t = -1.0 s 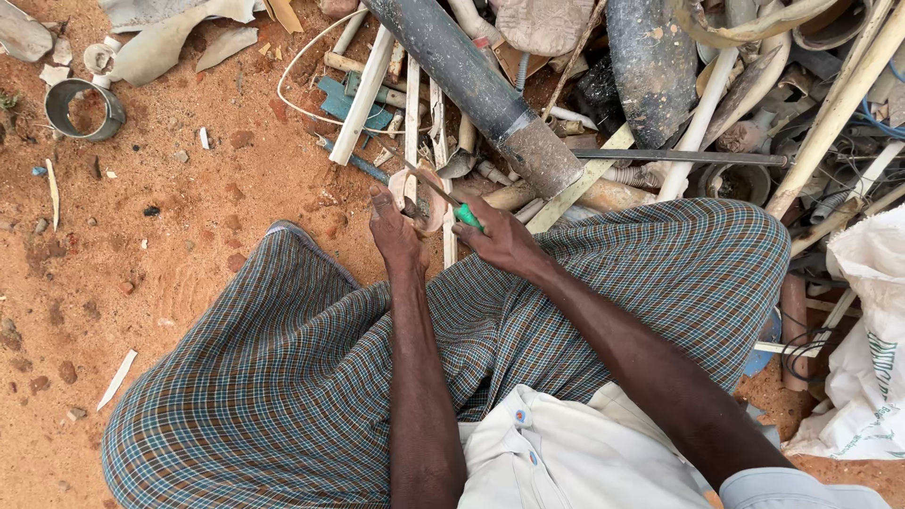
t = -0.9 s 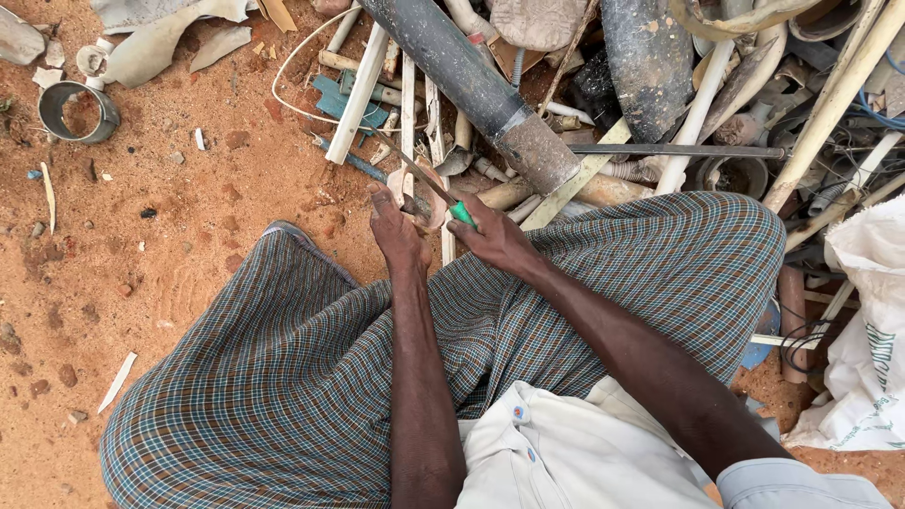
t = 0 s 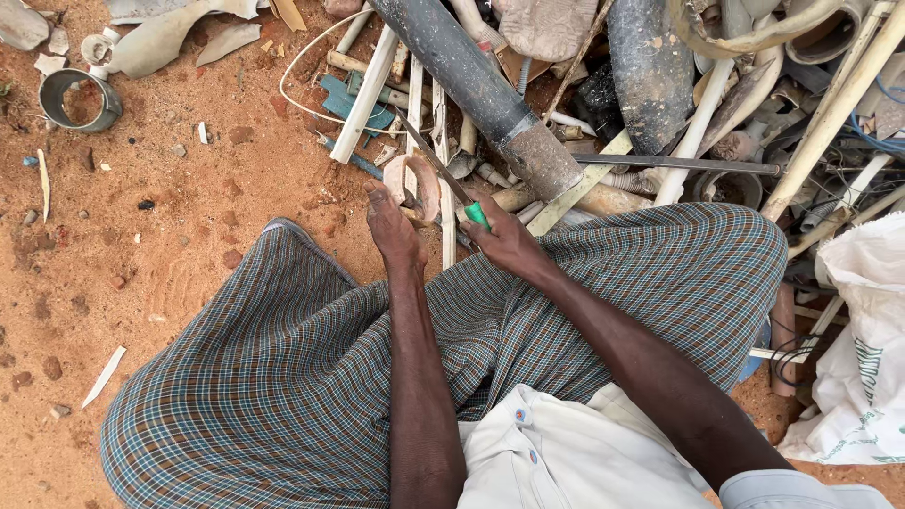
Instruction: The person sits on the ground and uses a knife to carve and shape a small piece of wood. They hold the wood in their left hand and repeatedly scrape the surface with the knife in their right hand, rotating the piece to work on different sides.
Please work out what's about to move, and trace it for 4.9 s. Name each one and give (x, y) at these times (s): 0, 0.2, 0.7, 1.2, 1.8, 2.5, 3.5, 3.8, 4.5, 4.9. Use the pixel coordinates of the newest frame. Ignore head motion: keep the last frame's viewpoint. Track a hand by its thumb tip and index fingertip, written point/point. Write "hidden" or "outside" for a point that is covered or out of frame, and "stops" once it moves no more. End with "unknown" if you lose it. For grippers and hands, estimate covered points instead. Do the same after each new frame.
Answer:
green-handled knife: (445, 174) (427, 198) (443, 197) (448, 163) (444, 169) (440, 182) (423, 212) (420, 215) (417, 220) (422, 203)
small pinkish-tan curved piece: (412, 188) (405, 185) (405, 187) (401, 170) (400, 172) (399, 173) (378, 196) (373, 197) (369, 192) (371, 188)
left hand: (373, 191)/(389, 186) (371, 192)/(379, 187) (383, 188)/(400, 186) (397, 185)/(406, 182) (416, 194)/(418, 180) (419, 196)/(418, 175) (360, 195)/(384, 177) (345, 203)/(366, 170) (355, 205)/(362, 173) (365, 203)/(378, 184)
right hand: (467, 222)/(471, 187) (454, 239)/(452, 202) (465, 224)/(461, 189) (471, 216)/(475, 175) (466, 219)/(472, 183) (465, 229)/(462, 190) (455, 249)/(448, 213) (454, 253)/(445, 220) (448, 255)/(440, 225) (464, 237)/(453, 204)

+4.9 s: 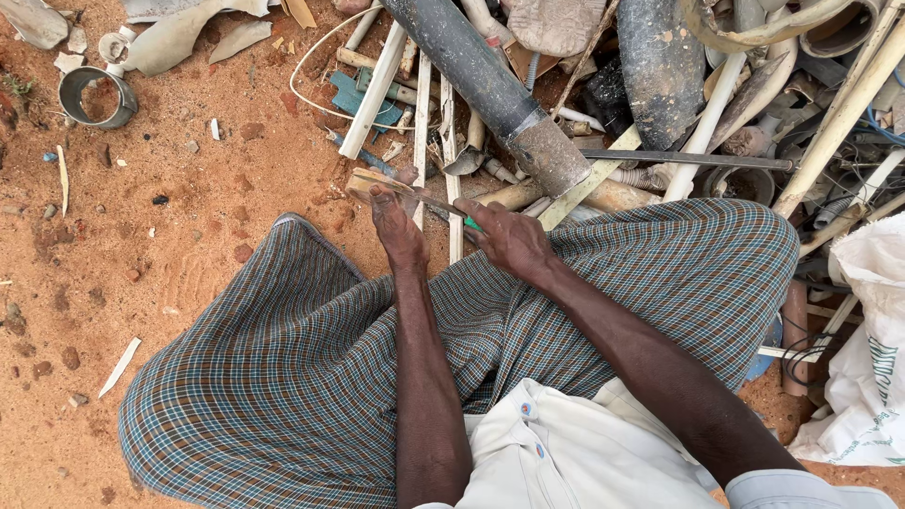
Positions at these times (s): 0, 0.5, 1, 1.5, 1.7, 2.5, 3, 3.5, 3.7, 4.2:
green-handled knife: (430, 201) (428, 213) (422, 219) (427, 212) (428, 209) (429, 214) (424, 213) (427, 204) stops
left hand: (374, 200)/(387, 182) (363, 191)/(375, 181) (355, 199)/(359, 175) (360, 195)/(368, 178) (359, 197)/(372, 190) (363, 195)/(374, 188) (349, 203)/(368, 183) (358, 189)/(368, 178) (354, 191)/(361, 182) (363, 190)/(372, 191)
right hand: (472, 235)/(461, 202) (456, 245)/(447, 212) (456, 256)/(447, 226) (460, 245)/(450, 213) (467, 239)/(455, 208) (459, 245)/(450, 213) (456, 249)/(446, 217) (480, 231)/(461, 200) (458, 240)/(447, 211) (474, 230)/(461, 201)

